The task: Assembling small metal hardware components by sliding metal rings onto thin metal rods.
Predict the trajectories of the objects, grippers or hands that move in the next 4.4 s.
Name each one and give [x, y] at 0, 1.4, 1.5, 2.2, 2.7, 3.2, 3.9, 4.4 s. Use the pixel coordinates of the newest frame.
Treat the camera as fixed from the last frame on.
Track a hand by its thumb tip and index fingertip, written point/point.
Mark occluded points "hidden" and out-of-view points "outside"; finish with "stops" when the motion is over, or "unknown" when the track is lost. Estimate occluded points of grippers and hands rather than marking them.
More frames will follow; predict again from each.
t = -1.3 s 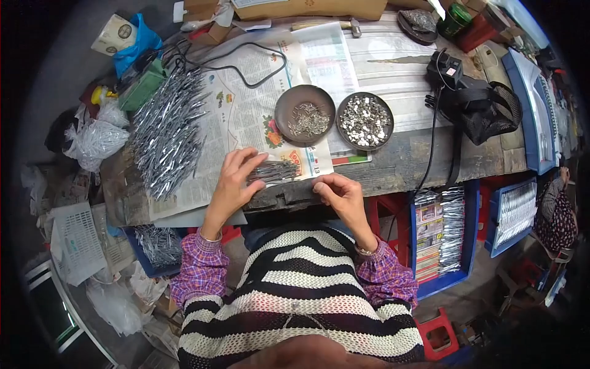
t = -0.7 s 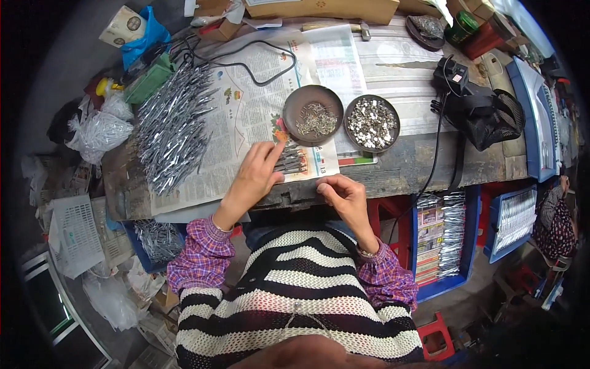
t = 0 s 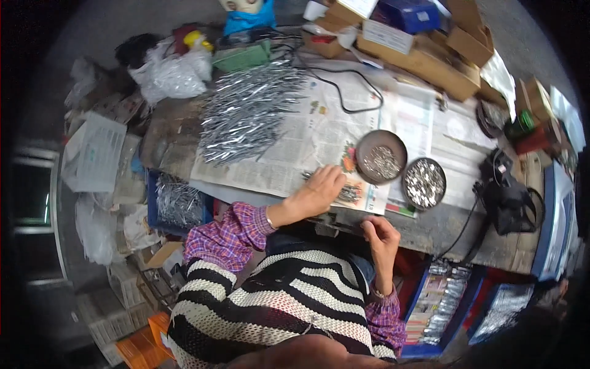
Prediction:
bundle of thin metal rods: [337, 190] [324, 162] [324, 158] [426, 289] [428, 282] [434, 281] stops
left hand: [328, 192]/[340, 182] [329, 171]/[332, 147] [324, 165]/[324, 135] [326, 181]/[330, 173] [328, 186]/[333, 178] [329, 187]/[334, 181] stops
right hand: [368, 223]/[365, 222] [320, 183]/[331, 153] [328, 180]/[344, 149] [427, 283]/[429, 281] [427, 278]/[428, 277] [437, 273]/[430, 277] [432, 280]/[437, 278] [441, 279]/[447, 278]

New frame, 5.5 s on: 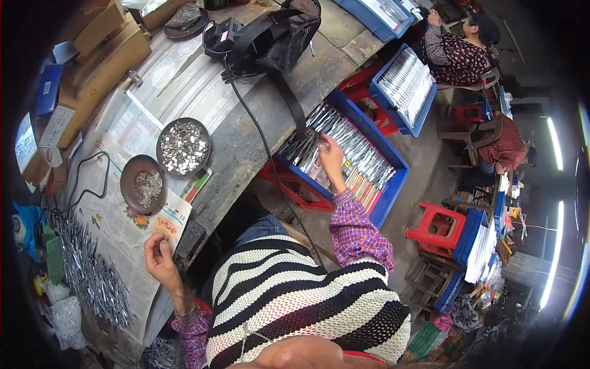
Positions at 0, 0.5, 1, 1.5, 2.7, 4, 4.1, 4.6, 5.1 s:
left hand: [163, 242]/[161, 237] [163, 239]/[161, 235] [168, 248]/[164, 243] [124, 324]/[118, 323] [126, 315]/[121, 314] [154, 202]/[147, 189] [161, 187]/[155, 178] [149, 189]/[148, 186] [144, 190]/[144, 187]
right hand: [320, 147]/[322, 136] [324, 138]/[324, 131] [277, 172]/[265, 167] [218, 249]/[204, 253] [213, 249]/[200, 253] [197, 232]/[188, 233] [203, 231]/[191, 224] [206, 222]/[194, 217] [204, 221]/[192, 215]

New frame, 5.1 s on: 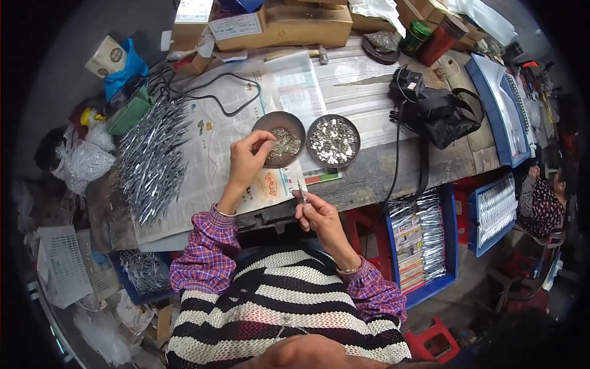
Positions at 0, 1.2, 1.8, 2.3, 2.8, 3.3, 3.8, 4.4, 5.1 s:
thin metal rod: [302, 195] [300, 198] [293, 205] [292, 207] [292, 206] [279, 214] [270, 191] [283, 186] [283, 189]
left hand: [270, 143]/[271, 141] [263, 148]/[263, 145] [286, 193]/[287, 191] [286, 196]/[286, 193] [285, 196]/[281, 192] [271, 193]/[273, 194] [271, 188]/[271, 186] [282, 194]/[284, 184] [280, 197]/[283, 187]
right hand: [303, 207]/[294, 194] [302, 207]/[293, 196] [299, 211]/[285, 205] [297, 214]/[283, 206] [296, 218]/[290, 201] [314, 204]/[313, 192] [345, 170]/[347, 160] [347, 168]/[348, 162] [349, 166]/[347, 159]

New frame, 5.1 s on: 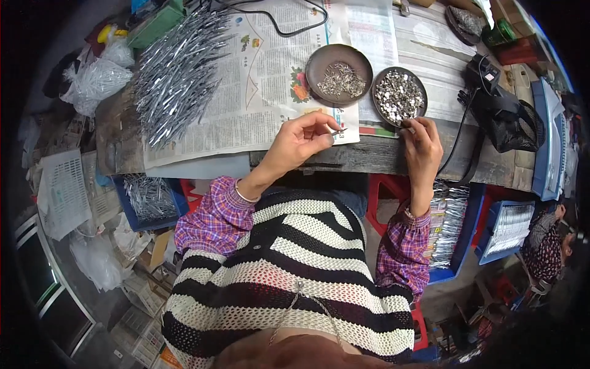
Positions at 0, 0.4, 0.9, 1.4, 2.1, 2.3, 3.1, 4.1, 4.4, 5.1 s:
thin metal rod: [336, 133] [339, 137] [343, 154] stops
left hand: [331, 141]/[337, 131] [332, 145]/[340, 135] [336, 154]/[343, 145] [334, 156]/[343, 147] [333, 152]/[342, 145] [332, 155]/[342, 147] stops
right hand: [409, 131]/[410, 122] [395, 139]/[398, 131] [350, 156]/[355, 153] [350, 155]/[355, 150] [349, 152]/[347, 148] [351, 150]/[346, 150] [350, 153]/[346, 152] [359, 151]/[360, 146] [351, 155]/[354, 152] [352, 156]/[353, 156]

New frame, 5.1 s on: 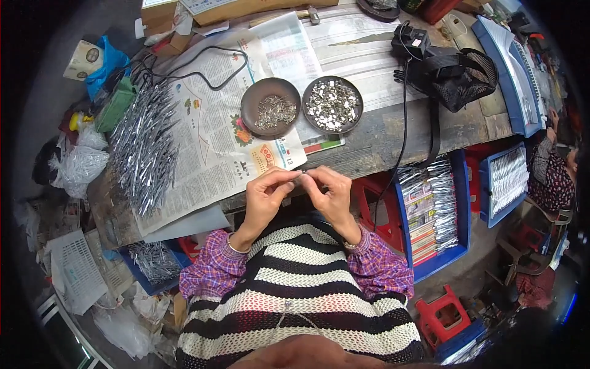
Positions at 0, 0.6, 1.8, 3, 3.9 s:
left hand: [290, 185]/[297, 175] [291, 181]/[295, 170] [146, 216]/[144, 211] [132, 209]/[130, 207] [233, 184]/[234, 182]
right hand: [304, 177]/[306, 176] [305, 174]/[300, 176] [273, 159]/[261, 153] [278, 161]/[269, 155] [255, 188]/[245, 174]

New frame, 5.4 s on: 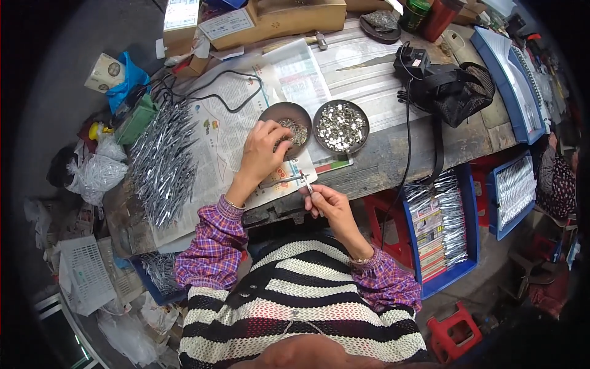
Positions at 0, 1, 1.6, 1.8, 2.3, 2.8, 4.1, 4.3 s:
thin metal rod: [307, 184] [307, 184] [302, 190] [301, 192] [301, 197] [282, 211] stops
left hand: [287, 142]/[287, 136] [289, 180]/[288, 176] [292, 188]/[290, 179] [291, 189]/[288, 181] [278, 205]/[275, 196] [211, 320]/[212, 323] [277, 214]/[280, 211] [279, 210]/[282, 207]
right hand: [313, 194]/[301, 191] [313, 194]/[303, 184] [307, 202]/[304, 189] [308, 202]/[306, 188] [307, 207]/[298, 197] [292, 219]/[282, 210] stops

